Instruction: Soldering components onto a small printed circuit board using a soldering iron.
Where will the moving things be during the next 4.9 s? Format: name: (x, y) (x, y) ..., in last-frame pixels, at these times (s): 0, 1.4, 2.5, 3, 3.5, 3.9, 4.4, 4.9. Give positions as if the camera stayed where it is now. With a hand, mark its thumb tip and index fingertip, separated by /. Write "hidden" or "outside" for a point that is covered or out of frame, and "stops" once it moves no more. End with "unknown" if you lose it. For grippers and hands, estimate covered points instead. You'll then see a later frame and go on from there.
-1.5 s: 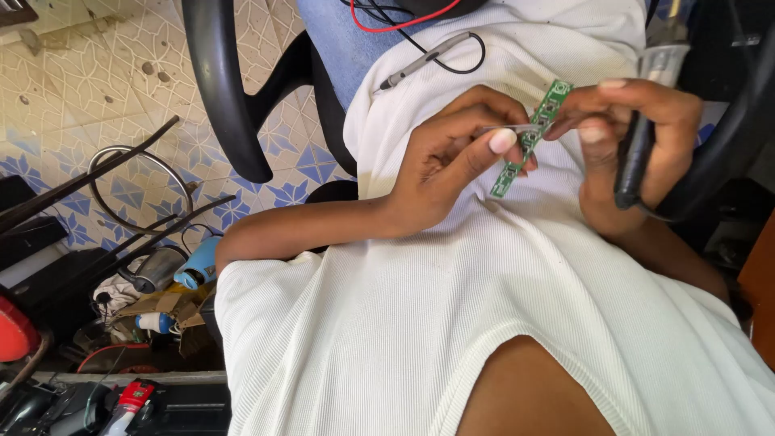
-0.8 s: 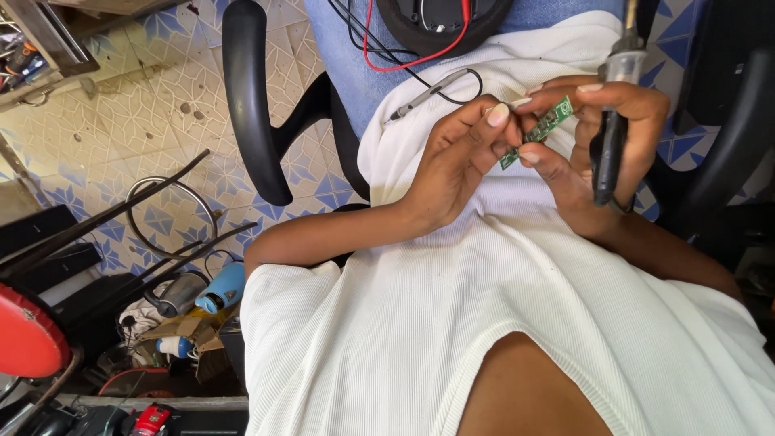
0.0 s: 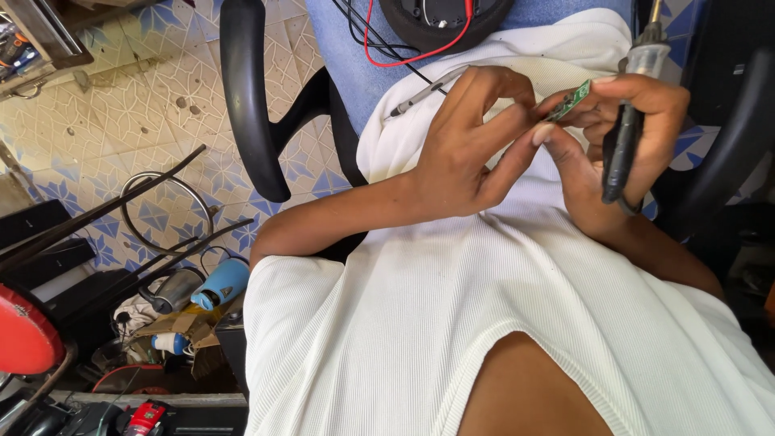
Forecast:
narrow green circuit board: (561, 108) (541, 99) (522, 128) (527, 116) (529, 114) (525, 121) (518, 132) (522, 131)
soldering iron with black handle: (645, 63) (612, 60) (584, 75) (588, 78) (579, 84) (573, 88) (573, 92) (587, 91)
left hand: (535, 132)/(556, 101) (538, 120)/(513, 127) (509, 117)/(515, 131) (512, 122)/(507, 133) (526, 130)/(512, 134) (515, 123)/(513, 135) (507, 124)/(510, 141) (508, 112)/(529, 137)
right hand: (537, 127)/(608, 90) (533, 127)/(574, 79) (509, 138)/(550, 96) (517, 138)/(558, 100) (522, 139)/(551, 110) (516, 142)/(546, 114) (506, 148)/(543, 123) (512, 151)/(556, 122)

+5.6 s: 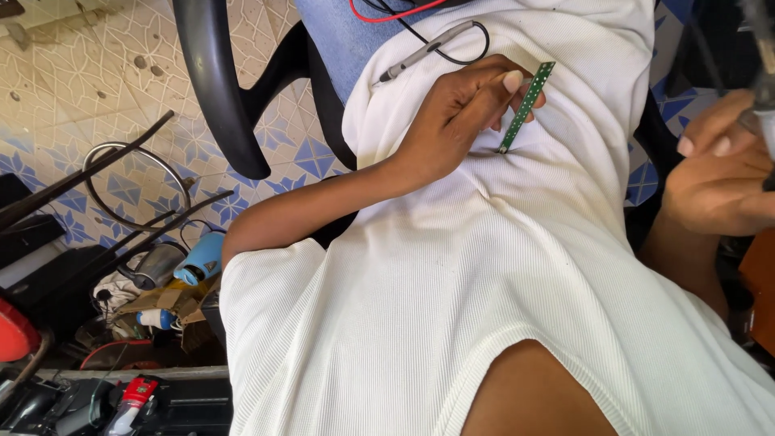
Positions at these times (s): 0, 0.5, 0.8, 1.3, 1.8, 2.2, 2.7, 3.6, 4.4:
soldering iron with black handle: (765, 121) (731, 158) (714, 153) (678, 178) (671, 184) (660, 187) (651, 194) (669, 196) (652, 195)
left hand: (504, 78)/(543, 107) (510, 72)/(538, 110) (512, 72)/(537, 111) (512, 67)/(527, 113) (512, 66)/(526, 112) (511, 65)/(527, 109) (508, 64)/(524, 106) (508, 65)/(485, 118) (508, 65)/(483, 120)
right hand: outside/(717, 148) (760, 173)/(760, 181) (753, 166)/(740, 149) (681, 198)/(685, 183) (669, 208)/(679, 193) (655, 209)/(660, 197) (642, 212)/(653, 203) (664, 216)/(671, 202) (645, 217)/(653, 204)

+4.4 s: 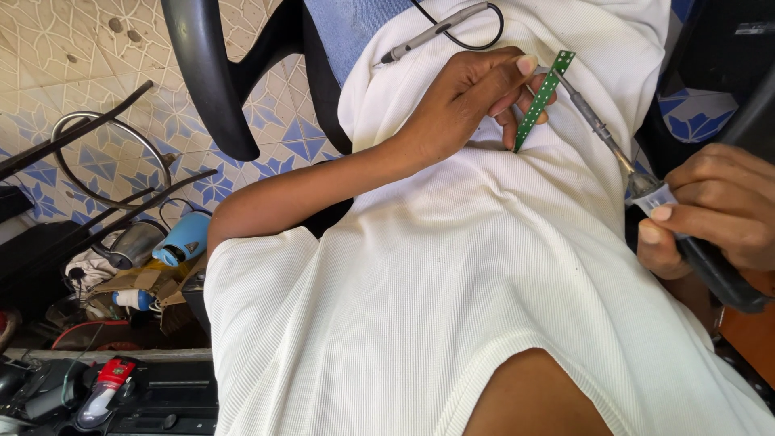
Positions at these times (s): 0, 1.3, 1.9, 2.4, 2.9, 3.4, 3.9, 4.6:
left hand: (529, 59)/(495, 115) (528, 59)/(497, 113) (529, 57)/(537, 106) stops
right hand: (648, 223)/(657, 211) (666, 223)/(675, 210) (660, 225)/(669, 212) (655, 223)/(666, 211) (654, 217)/(664, 207) (653, 220)/(664, 208) (652, 215)/(662, 204) (653, 215)/(658, 204)

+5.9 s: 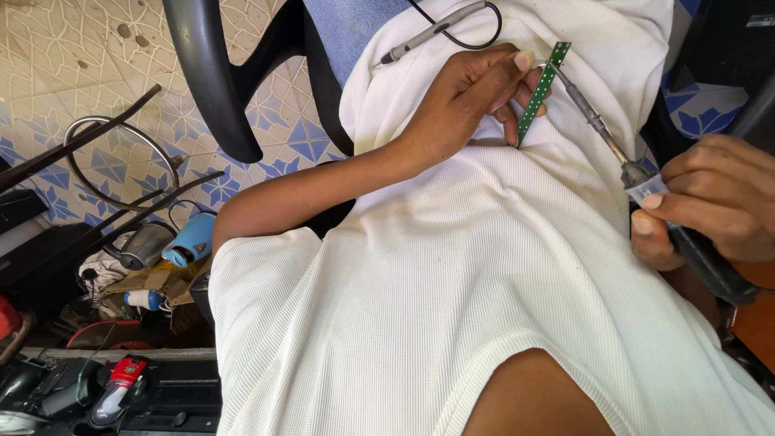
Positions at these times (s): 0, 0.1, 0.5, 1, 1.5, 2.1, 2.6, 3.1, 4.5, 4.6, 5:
soldering iron with black handle: (648, 191) (647, 191) (651, 189) (649, 192) (658, 189) (655, 189) (650, 191) (647, 190) (613, 188) (615, 185) (617, 182)
left hand: (525, 57)/(535, 98) (523, 57)/(533, 99) (525, 51)/(499, 110) (524, 53)/(535, 101) (526, 52)/(536, 100) (523, 52)/(534, 100) (524, 53)/(536, 98) (522, 52)/(511, 106) (511, 50)/(491, 108) stops
right hand: (642, 211)/(651, 198) (639, 214)/(650, 201) (644, 209)/(656, 200) (645, 216)/(652, 203) (649, 210)/(665, 199) (649, 213)/(656, 200) (640, 215)/(653, 201) (641, 212)/(652, 203) (603, 207)/(609, 201) (606, 200)/(612, 198) (608, 203)/(616, 194)

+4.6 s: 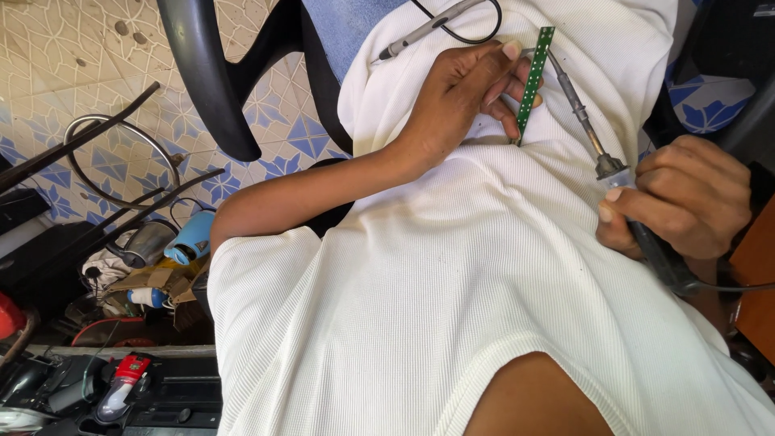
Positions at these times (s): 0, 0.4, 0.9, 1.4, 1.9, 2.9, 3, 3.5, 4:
narrow green circuit board: (534, 85) (534, 84) (534, 86) (533, 85) (533, 84) (566, 102) (575, 113) (541, 151) (567, 112)
soldering iron with black handle: (618, 182) (619, 179) (619, 182) (617, 182) (618, 181) (675, 40) (685, 42) (638, 67) (675, 54)
small thin silver metal strip: (528, 50) (528, 50) (528, 52) (527, 51) (526, 51) (553, 77) (558, 82) (547, 92) (538, 46)
left hand: (512, 43)/(489, 103) (511, 45)/(487, 103) (510, 44)/(487, 102) (510, 46)/(485, 102) (510, 45)/(486, 101) (525, 79)/(540, 136) (529, 86)/(563, 124) (519, 93)/(554, 129) (513, 43)/(567, 53)
right hand: (608, 197)/(614, 195) (610, 200)/(618, 191) (611, 197)/(620, 194) (611, 199)/(615, 194) (610, 202)/(618, 193) (586, 110)/(641, 62) (550, 128)/(650, 63) (556, 153)/(605, 88) (595, 119)/(640, 76)

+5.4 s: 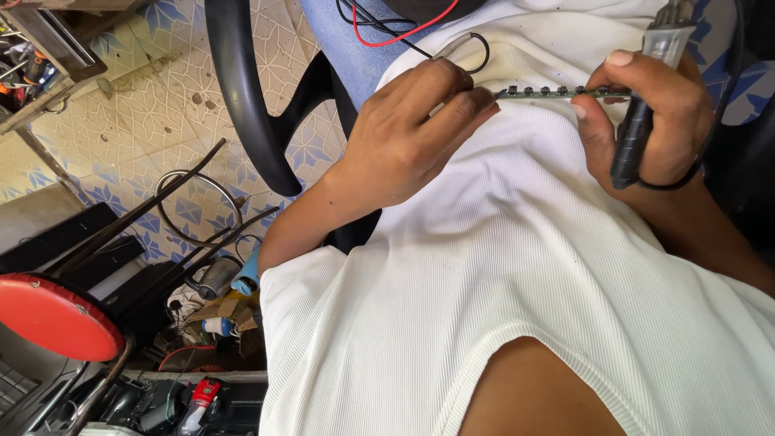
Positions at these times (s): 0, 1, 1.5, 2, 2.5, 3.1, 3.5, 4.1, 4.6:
narrow green circuit board: (557, 93) (550, 108) (531, 127) (522, 122) (516, 113) (512, 128) (509, 130) (509, 134) (516, 127)
soldering iron with black handle: (665, 46) (633, 56) (597, 87) (583, 92) (573, 76) (556, 72) (554, 76) (558, 84) (557, 74)
left hand: (490, 105)/(480, 98) (495, 114)/(491, 105) (486, 115)/(487, 128) (486, 121)/(482, 119) (456, 132)/(479, 128) (467, 116)/(471, 119) (471, 103)/(471, 105) (474, 98)/(479, 100) (489, 125)/(492, 124)
right hand: (580, 101)/(618, 62) (570, 114)/(598, 74) (559, 135)/(568, 104) (539, 120)/(553, 106) (526, 138)/(538, 97) (513, 132)/(535, 96) (512, 132)/(532, 100) (513, 135)/(537, 107) (513, 129)/(532, 100)

